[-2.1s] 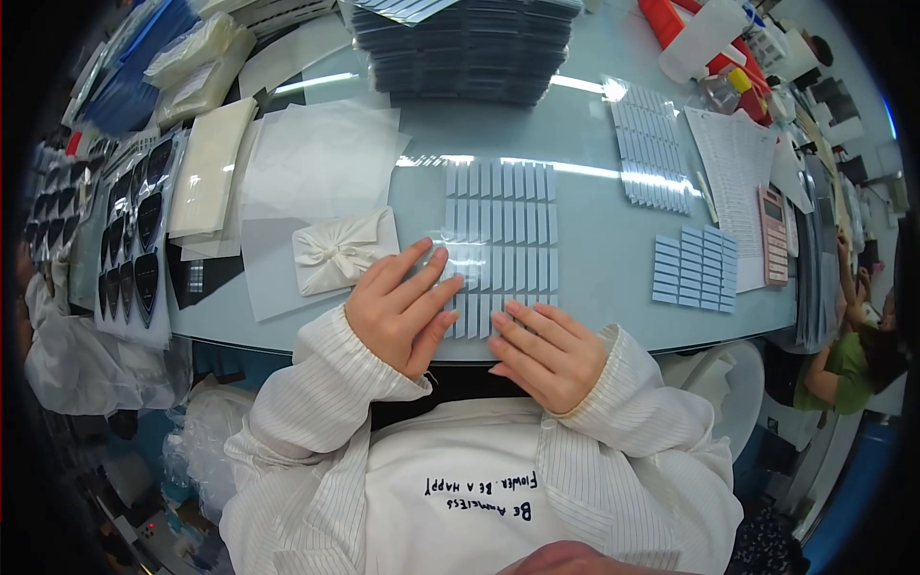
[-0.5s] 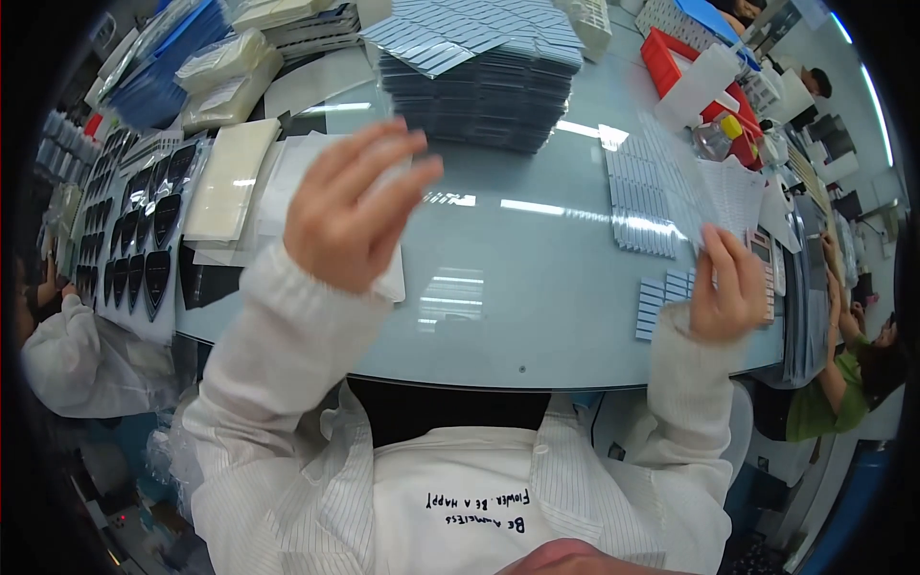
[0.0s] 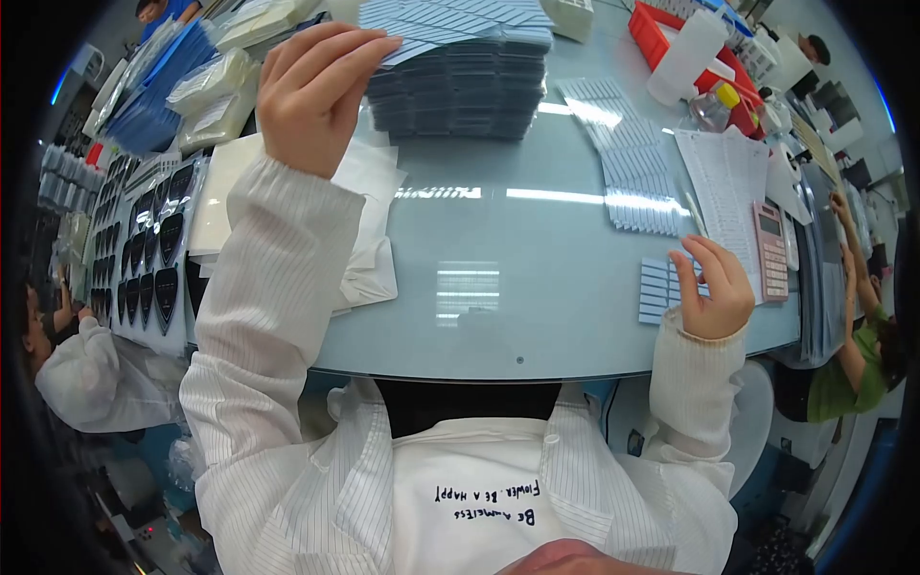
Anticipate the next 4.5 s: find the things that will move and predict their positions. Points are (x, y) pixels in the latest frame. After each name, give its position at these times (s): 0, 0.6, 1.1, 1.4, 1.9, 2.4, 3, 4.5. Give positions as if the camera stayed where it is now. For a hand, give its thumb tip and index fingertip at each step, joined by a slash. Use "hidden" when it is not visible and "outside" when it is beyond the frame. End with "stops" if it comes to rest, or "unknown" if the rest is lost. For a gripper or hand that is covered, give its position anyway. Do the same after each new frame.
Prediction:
clear sheet of light blue strips: (428, 26) (506, 277) (508, 273) (507, 274) (503, 287) (490, 304) (507, 299) (460, 244)
smaller partial sheet of blue strips: (667, 290) (667, 290) (667, 290) (667, 290) (667, 290) (667, 290) (667, 290) (700, 295)
left hand: (370, 61)/(388, 45) (421, 304)/(445, 302) (416, 295)/(452, 295) (455, 266)/(498, 251) (432, 330)/(453, 284) (493, 420)/(515, 378) (426, 330)/(451, 291) (668, 290)/(659, 293)
right hand: (680, 253)/(690, 241) (688, 298)/(694, 288) (676, 341)/(691, 317) (670, 336)/(685, 310) (539, 376)/(564, 300) (478, 302)/(468, 231) (530, 417)/(513, 366) (663, 345)/(666, 333)

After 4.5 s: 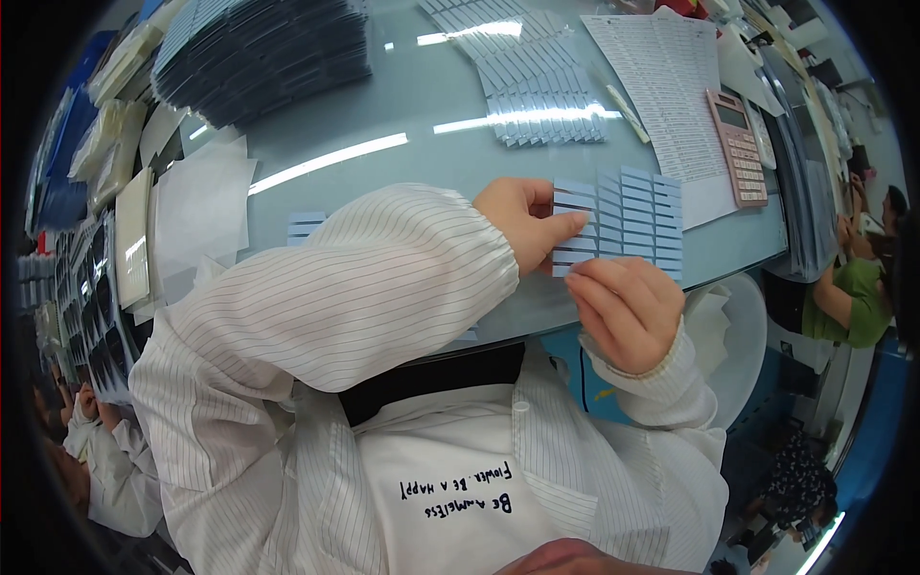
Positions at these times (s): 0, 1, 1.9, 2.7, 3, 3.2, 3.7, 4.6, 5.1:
smaller partial sheet of blue strips: (620, 226) (600, 242) (601, 242) (620, 208) stops
single light blue strip: hidden (591, 194) (587, 206) (436, 282) (371, 287) (355, 281) (379, 224) (379, 235) (377, 234)
left hand: (586, 216)/(579, 220) (573, 220)/(572, 217) (566, 214)/(579, 195) (400, 301)/(405, 271) (345, 298)/(335, 275) (332, 295)/(323, 272) (319, 273)/(311, 226) (326, 292)/(325, 240) (326, 289)/(326, 240)
right hand: (590, 288)/(586, 277) (606, 212)/(605, 188) (616, 226)/(613, 209) (471, 290)/(452, 273) (396, 298)/(376, 278) (385, 290)/(366, 271) (405, 229)/(390, 212) (407, 235)/(392, 218) (403, 234)/(389, 219)

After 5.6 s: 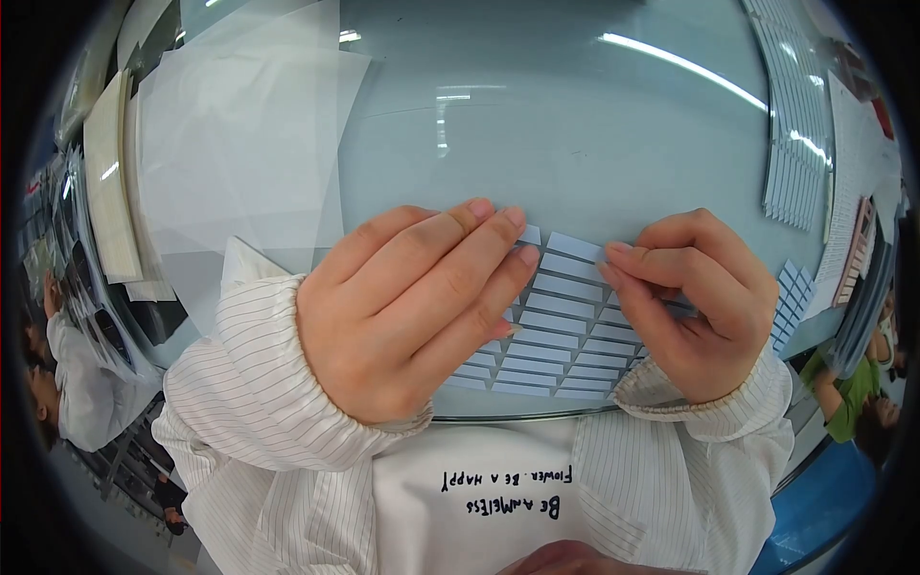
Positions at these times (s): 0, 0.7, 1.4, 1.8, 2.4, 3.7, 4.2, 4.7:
clear sheet of light blue strips: (542, 315) (542, 315) (542, 315) (542, 315) (542, 315) (557, 319) (572, 322) (551, 344)
left hand: (478, 314)/(509, 249) (481, 315)/(523, 245) (522, 338)/(519, 239) (520, 339)/(516, 238) (489, 321)/(522, 237) (470, 279)/(568, 193) (502, 377)/(534, 309) (489, 379)/(512, 311)
right hand: (621, 269)/(621, 258) (619, 269)/(621, 256) (619, 272)/(618, 250) (617, 276)/(618, 243) (645, 266)/(639, 232) (637, 258)/(649, 205) (614, 337)/(622, 275) (666, 292)/(690, 242)

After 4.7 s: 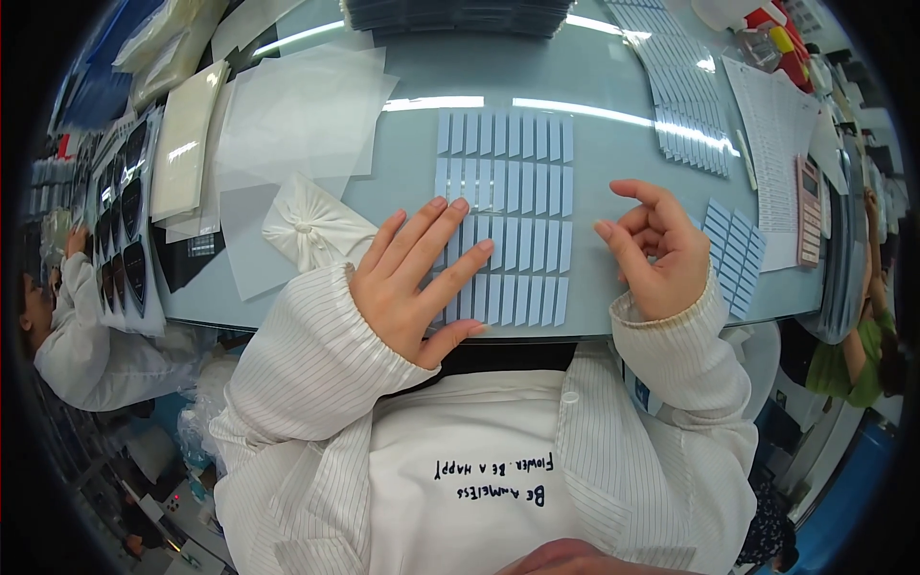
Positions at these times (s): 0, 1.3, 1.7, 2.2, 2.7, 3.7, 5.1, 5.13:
clear protective film: hidden (180, 144) (425, 244) (382, 327) (450, 203) (459, 187) (560, 190) (559, 190)
translucent white backing paper: hidden (179, 144) (415, 258) (374, 340) (387, 333) (375, 268) (290, 150) (290, 150)
white cloth-wrapped squeegee: (313, 227) (313, 227) (313, 227) (313, 227) (313, 227) (313, 227) (395, 384) (403, 395)
left hand: (471, 324)/(484, 244) (158, 221)/(152, 197) (456, 396)/(472, 369) (389, 288)/(383, 223) (419, 299)/(393, 235) (365, 273)/(337, 245) (373, 396)/(390, 372) (380, 405)/(399, 383)
right hand: (605, 233)/(614, 192) (594, 221)/(598, 207) (505, 292)/(482, 219) (487, 327)/(457, 316) (501, 296)/(483, 256) (546, 243)/(555, 228) (621, 208)/(631, 211) (618, 211)/(628, 214)

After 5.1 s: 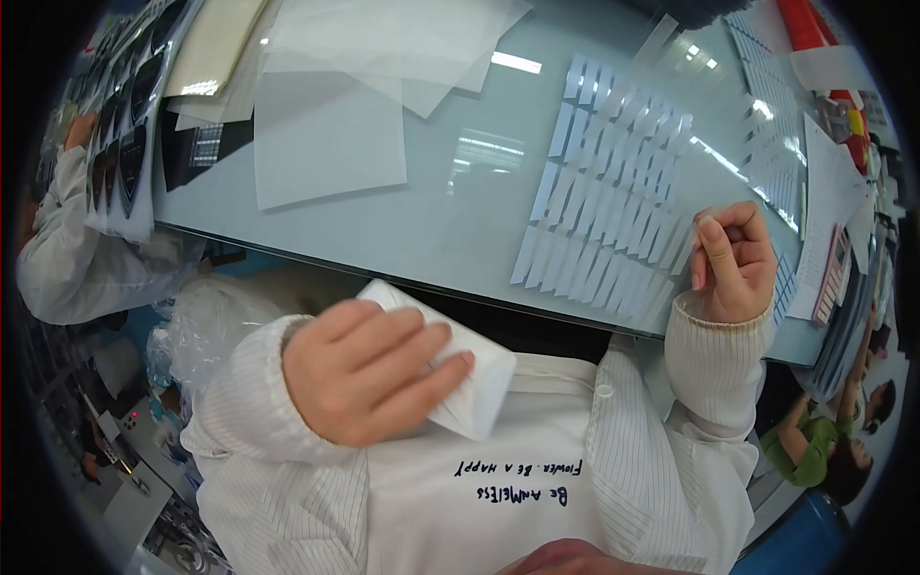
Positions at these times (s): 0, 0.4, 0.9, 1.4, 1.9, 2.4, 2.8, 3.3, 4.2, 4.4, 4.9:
clear protective film: (655, 178) (643, 181) (642, 182) (641, 184) (639, 187) (641, 189) (641, 190) (640, 193) (631, 191) stops
white cloth-wrapped squeegee: (437, 358) (476, 350) (478, 352) (480, 353) (480, 355) (480, 357) (482, 354) (492, 352) (503, 361) (508, 361) (516, 365)
left hand: (413, 367)/(449, 346) (454, 336)/(462, 335) unknown

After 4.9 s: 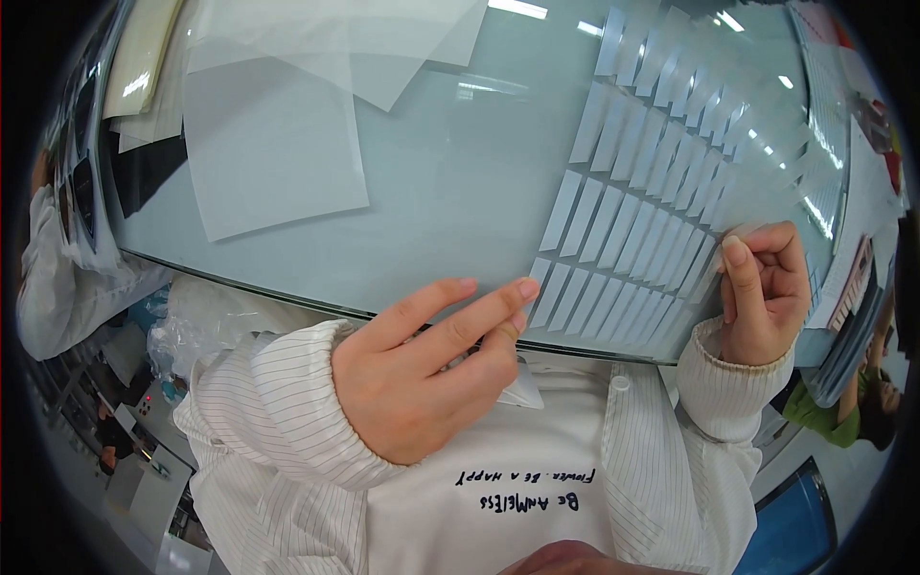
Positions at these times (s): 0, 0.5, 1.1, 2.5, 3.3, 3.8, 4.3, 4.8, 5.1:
clear protective film: (666, 194) (669, 195) (669, 201) (670, 208) (663, 209) (661, 205) (653, 202) stops
white cloth-wrapped squeegee: (519, 387) (518, 389) (518, 393) (523, 392) (571, 320) (600, 308) (600, 365) (754, 108) (615, 351)
left hand: (468, 353)/(472, 361) (474, 357)/(469, 365) (475, 365)/(475, 370) (473, 370)/(471, 373) (545, 320)/(599, 307) (560, 272)/(630, 266) (590, 368)/(651, 360) (702, 88)/(731, 95) (607, 342)/(658, 331)
right hand: (732, 244)/(744, 242) (730, 245)/(745, 246) (730, 252)/(743, 253) (728, 251)/(741, 250) (716, 242)/(726, 235) (707, 235)/(720, 231) (700, 233)/(713, 223) (757, 232)/(755, 208) (752, 239)/(756, 206)

